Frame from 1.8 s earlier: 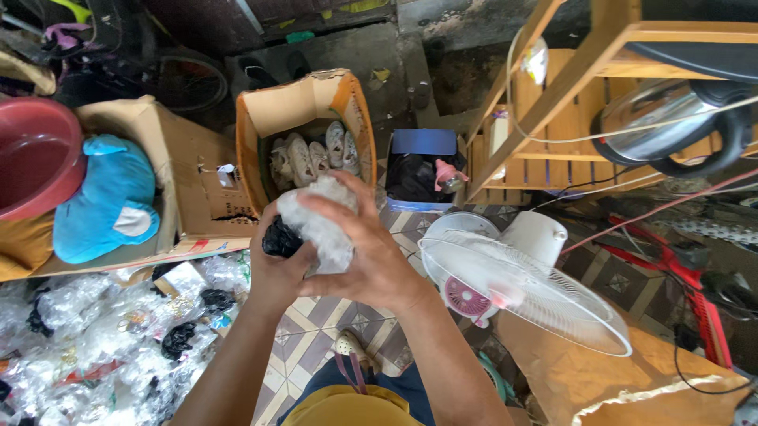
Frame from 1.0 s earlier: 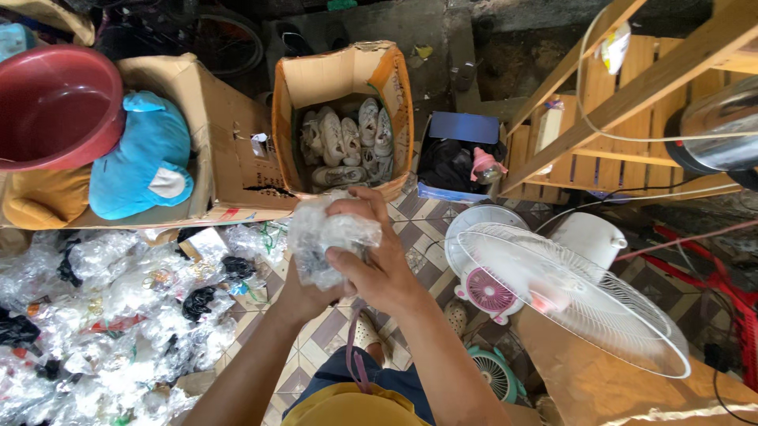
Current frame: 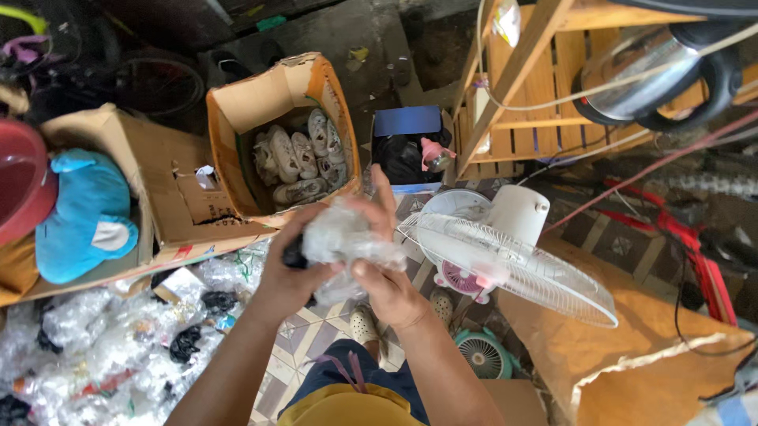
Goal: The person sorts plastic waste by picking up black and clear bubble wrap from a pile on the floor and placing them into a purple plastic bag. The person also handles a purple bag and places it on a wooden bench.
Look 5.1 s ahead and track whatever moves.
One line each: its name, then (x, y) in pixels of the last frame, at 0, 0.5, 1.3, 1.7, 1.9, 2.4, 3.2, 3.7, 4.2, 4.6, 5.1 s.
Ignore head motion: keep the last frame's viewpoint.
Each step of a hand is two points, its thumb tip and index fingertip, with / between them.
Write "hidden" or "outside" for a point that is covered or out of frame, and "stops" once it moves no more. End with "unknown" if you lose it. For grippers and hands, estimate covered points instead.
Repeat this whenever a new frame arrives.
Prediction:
crumpled black plastic: (295, 252) (324, 245) (514, 241) (499, 225) (491, 223) (485, 214) (558, 174) (525, 227) (525, 194) (520, 199) (574, 140)
wad of clear bubble wrap: (343, 246) (371, 225) (549, 204) (526, 187) (516, 185) (513, 177) (601, 192) (574, 179) (552, 112) (552, 119) (646, 149)
black kettle power cord with plug: (557, 156) (557, 156) (557, 156) (557, 156) (570, 149) (569, 148) (582, 203) (626, 140) (685, 204) outside outside
left hand: (346, 269)/(334, 206) (374, 255)/(321, 177) (509, 234)/(554, 176) (490, 221)/(545, 164) (482, 222)/(534, 163) (476, 213)/(525, 155) (571, 209)/(616, 145) (571, 179)/(565, 157) (549, 109)/(549, 103) (558, 136)/(541, 109) (627, 190)/(630, 72)
right hand: (355, 258)/(351, 205) (409, 253)/(453, 188) (572, 203)/(589, 182) (565, 168)/(585, 148) (568, 161)/(589, 140) (556, 159)/(564, 145) (637, 178)/(617, 154) (687, 159)/(650, 135) (717, 207)/(728, 196) outside outside

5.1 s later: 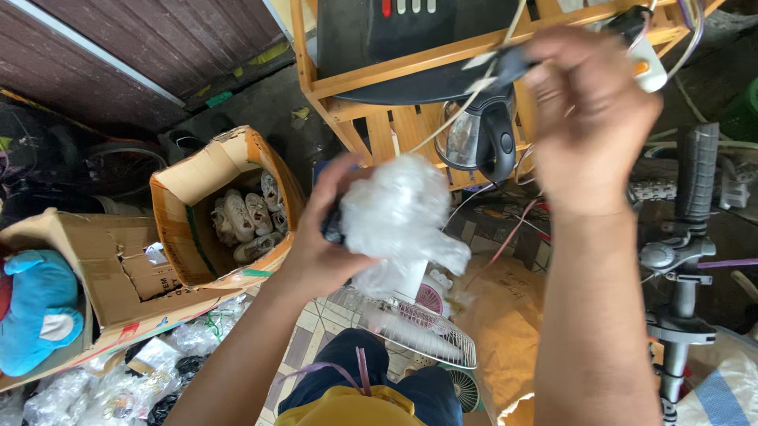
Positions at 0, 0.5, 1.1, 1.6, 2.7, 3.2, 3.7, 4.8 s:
crumpled black plastic: (333, 222) (351, 177) (344, 184) (342, 201) (338, 183) (335, 182) (340, 182) (369, 168)
wad of clear bubble wrap: (398, 219) (420, 191) (405, 170) (408, 177) (386, 152) (391, 148) (393, 150) (428, 138)
black kettle power cord with plug: (512, 65) (507, 122) (539, 46) hidden (566, 127) (564, 130) (562, 133) (559, 75)
left hand: (393, 254)/(367, 162) (416, 230)/(407, 118) (397, 207)/(378, 115) (399, 225)/(381, 132) (363, 199)/(360, 109) (361, 199)/(363, 105) (364, 200)/(367, 110) (420, 194)/(410, 99)
right hand: (527, 59)/(529, 53) (489, 138)/(512, 108) (579, 37)/(562, 6) unknown

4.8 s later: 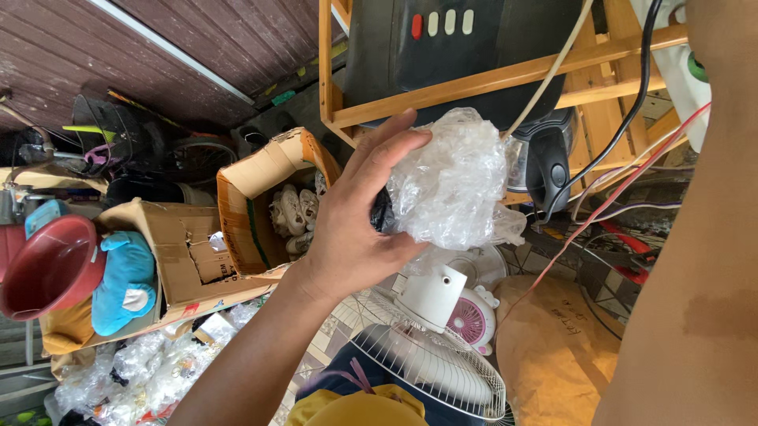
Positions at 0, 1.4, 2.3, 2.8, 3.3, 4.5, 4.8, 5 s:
crumpled black plastic: (381, 211) (300, 271) (348, 220) (341, 218) (329, 223) (257, 360) (172, 389) (135, 424)
wad of clear bubble wrap: (450, 181) (345, 242) (399, 200) (391, 198) (377, 200) (271, 329) (186, 347) (129, 389)
black kettle power cord with plug: (642, 89) (642, 119) (642, 119) (642, 119) (642, 119) hidden hidden hidden
left hand: (441, 238)/(428, 142) (354, 270)/(327, 222) (403, 231)/(383, 176) (393, 229)/(374, 173) (382, 229)/(360, 177) (278, 345)/(262, 320) (188, 373)/(177, 356) (171, 412)/(122, 395)
right hand: (575, 17)/outside (392, 290)/(409, 222) (526, 225)/(569, 179) (529, 223)/(563, 172) (534, 219)/(560, 163) (245, 369)/(249, 320) (175, 368)/(174, 327) (113, 411)/(116, 372)

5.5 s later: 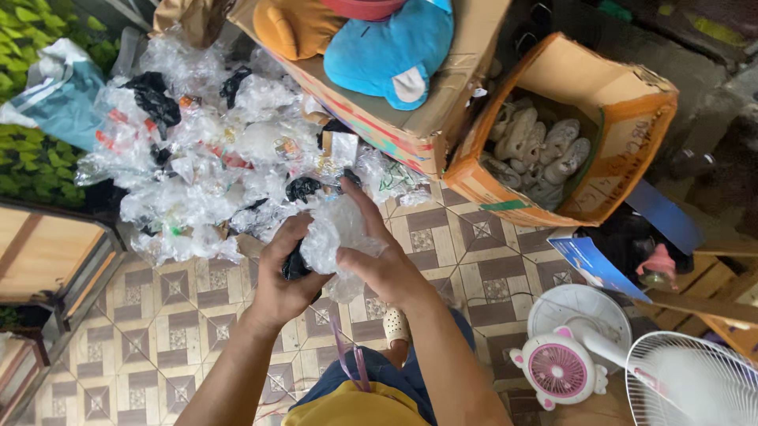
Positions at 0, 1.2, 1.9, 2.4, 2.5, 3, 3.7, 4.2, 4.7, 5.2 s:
crumpled black plastic: (296, 263) (226, 271) (119, 295) (79, 288) (86, 268) (78, 304) outside outside outside outside
wad of clear bubble wrap: (339, 240) (269, 213) (147, 200) (100, 260) (95, 256) (84, 209) outside outside outside outside
left hand: (337, 269)/(317, 225) (241, 257)/(228, 235) (84, 286)/(94, 258) (36, 293)/(45, 275) (76, 274)/(74, 258) (51, 308)/(64, 300) outside outside outside outside
right hand: (343, 258)/(354, 183) (268, 233)/(263, 181) (159, 216)/(141, 153) (117, 273)/(84, 223) (110, 268)/(65, 227) (101, 215)/(56, 175) outside outside outside outside

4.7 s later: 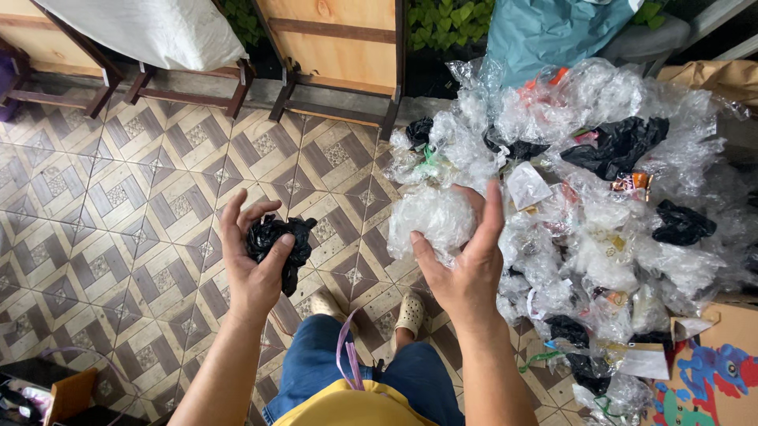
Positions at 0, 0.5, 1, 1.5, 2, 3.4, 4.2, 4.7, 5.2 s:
crumpled black plastic: (282, 245) (186, 196) (124, 165) (88, 109) (34, 80) outside outside outside outside
wad of clear bubble wrap: (431, 224) (313, 186) (202, 117) (178, 46) (103, 16) outside outside outside outside
left hand: (290, 238)/(262, 205) (196, 190)/(181, 160) (133, 156)/(119, 134) (102, 105)/(70, 73) (44, 78)/(11, 40) outside outside outside outside
right hand: (415, 234)/(472, 184) (305, 201)/(339, 148) (206, 138)/(216, 73) (176, 68)/outside (97, 33)/outside outside outside outside outside

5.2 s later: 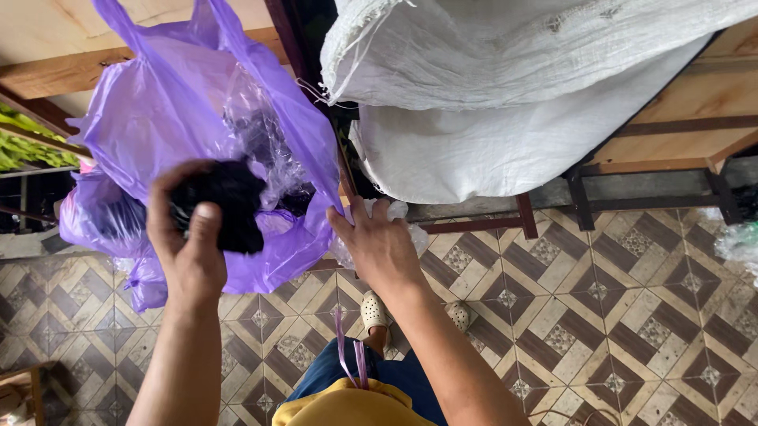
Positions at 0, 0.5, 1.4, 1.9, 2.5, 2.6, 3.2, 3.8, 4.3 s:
crumpled black plastic: (220, 206) (272, 180) hidden hidden hidden hidden hidden hidden hidden
wad of clear bubble wrap: (381, 234) (348, 282) (268, 187) hidden hidden hidden hidden hidden hidden
large open purple plastic bag: (213, 148) (240, 139) (254, 148) (538, 345) (538, 345) (538, 345) hidden hidden hidden
left hand: (228, 200)/(207, 162) (318, 265)/(317, 221) (329, 294)/(321, 278) (398, 251)/(397, 230) (612, 347)/(647, 327) (643, 365)/(679, 353) (727, 358)/(753, 349) outside outside
right hand: (364, 232)/(337, 207) (333, 290)/(322, 209) (284, 223)/(254, 197) (436, 261)/(440, 238) outside outside outside outside outside

